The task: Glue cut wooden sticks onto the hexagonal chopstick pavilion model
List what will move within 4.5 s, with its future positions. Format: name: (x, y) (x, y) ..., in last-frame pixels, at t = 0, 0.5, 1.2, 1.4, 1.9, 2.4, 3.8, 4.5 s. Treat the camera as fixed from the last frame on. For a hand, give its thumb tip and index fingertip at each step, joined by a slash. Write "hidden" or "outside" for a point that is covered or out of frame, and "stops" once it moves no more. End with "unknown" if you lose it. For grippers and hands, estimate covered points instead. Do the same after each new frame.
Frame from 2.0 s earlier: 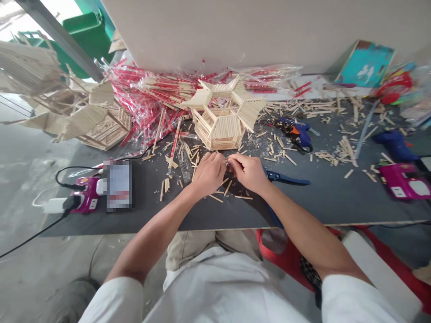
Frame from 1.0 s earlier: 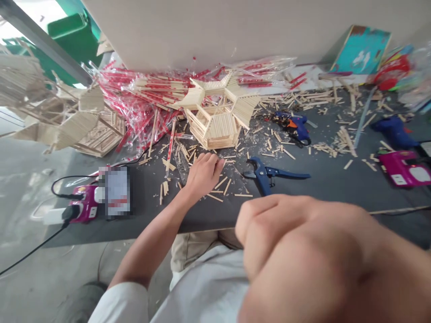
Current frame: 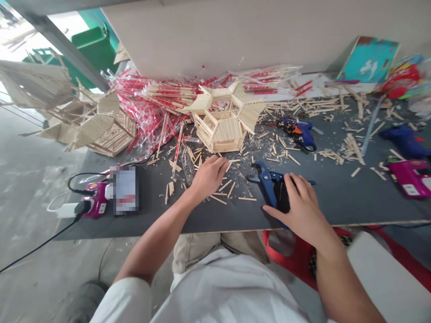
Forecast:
blue pipe cutter: (271, 185) (270, 183) (261, 181) (257, 182) (249, 177) (249, 176) (242, 177) (243, 178)
left hand: (227, 163)/(228, 168) (227, 164)/(228, 169) (227, 166)/(230, 172) (225, 166)/(232, 170) (226, 164)/(226, 146) (231, 170)/(228, 147) stops
right hand: (266, 203)/(286, 174) (276, 196)/(283, 176) (274, 193)/(269, 192) (267, 193)/(263, 191) (255, 189)/(250, 183) (255, 190)/(250, 182) (251, 195)/(249, 183) (252, 194)/(248, 182)

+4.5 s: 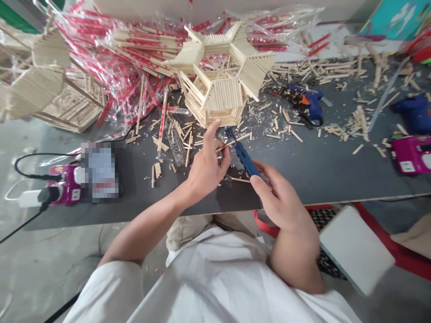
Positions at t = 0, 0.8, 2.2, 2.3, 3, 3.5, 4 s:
right hand: (251, 175)/(246, 162) (250, 177)/(245, 162) (249, 176)/(245, 162) (249, 176)/(244, 162) (244, 171)/(246, 179) stops

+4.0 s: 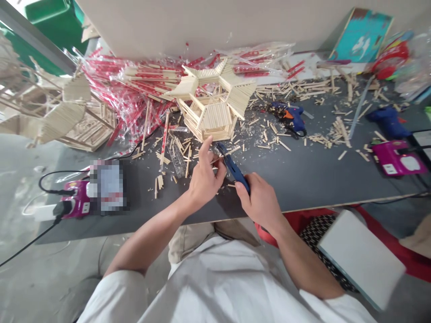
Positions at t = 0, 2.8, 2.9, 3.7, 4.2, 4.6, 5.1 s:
blue pipe cutter: (234, 170) (267, 174) stops
thin wooden stick: (220, 158) hidden hidden hidden (227, 150) (230, 152) hidden
left hand: (218, 162)/(213, 137) (230, 168)/(231, 167) (230, 169)/(230, 170) (226, 164)/(227, 161) (230, 164)/(225, 146) (227, 164)/(226, 150) (221, 158)/(219, 143)

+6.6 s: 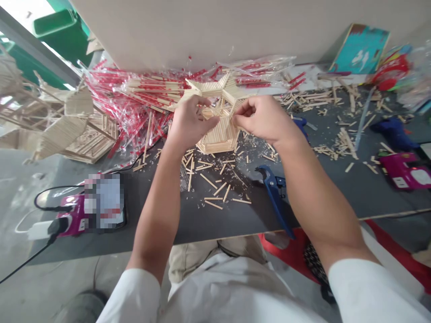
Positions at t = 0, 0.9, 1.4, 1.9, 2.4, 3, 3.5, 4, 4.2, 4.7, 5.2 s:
blue hot glue gun with orange trigger: (300, 126) (300, 126) (300, 126) (300, 126) (300, 126) (296, 126) (295, 109) (294, 71) (273, 85) (260, 91) (264, 88)
right hand: (233, 123)/(236, 119) (269, 106)/(272, 110) (282, 125)/(297, 121) unknown

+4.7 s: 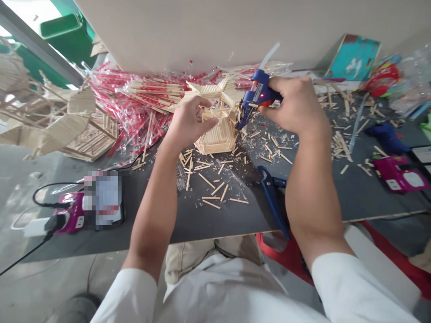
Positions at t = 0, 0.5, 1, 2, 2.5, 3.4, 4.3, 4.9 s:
blue hot glue gun with orange trigger: (257, 93) (260, 91) (260, 90) (262, 87) (264, 85) (268, 80) (286, 111) (298, 131)
left hand: (213, 123)/(212, 109) (214, 123)/(210, 110) (214, 122)/(211, 111) (213, 122)/(210, 109) (214, 121)/(211, 110) (213, 123)/(211, 109) (216, 129)/(217, 111) (235, 141)/(238, 121)
right hand: (262, 109)/(266, 105) (260, 111)/(265, 102) (264, 107)/(266, 101) (258, 108)/(266, 99) (262, 103)/(265, 94) (262, 99)/(266, 81) unknown

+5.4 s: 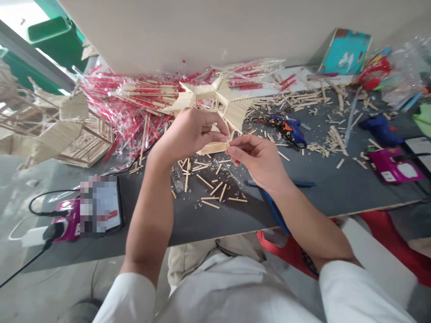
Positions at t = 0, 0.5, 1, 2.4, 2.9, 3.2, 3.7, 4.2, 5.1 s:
thin wooden stick: (228, 142) (226, 141) (230, 126) stops
left hand: (224, 139)/(225, 138) (220, 135)/(220, 136) (218, 116)/(214, 116) (229, 121)/(224, 116) (227, 120)/(223, 116) (227, 118)/(225, 117) (229, 118)/(231, 119) (226, 120)/(228, 118) (227, 125)/(226, 118)
right hand: (227, 150)/(230, 145) (228, 145)/(227, 150) (235, 135)/(235, 143) (230, 133)/(233, 143) (230, 134)/(235, 144) (230, 135)/(235, 145) (234, 135)/(232, 142) (232, 134)/(232, 142) (230, 137)/(233, 143)

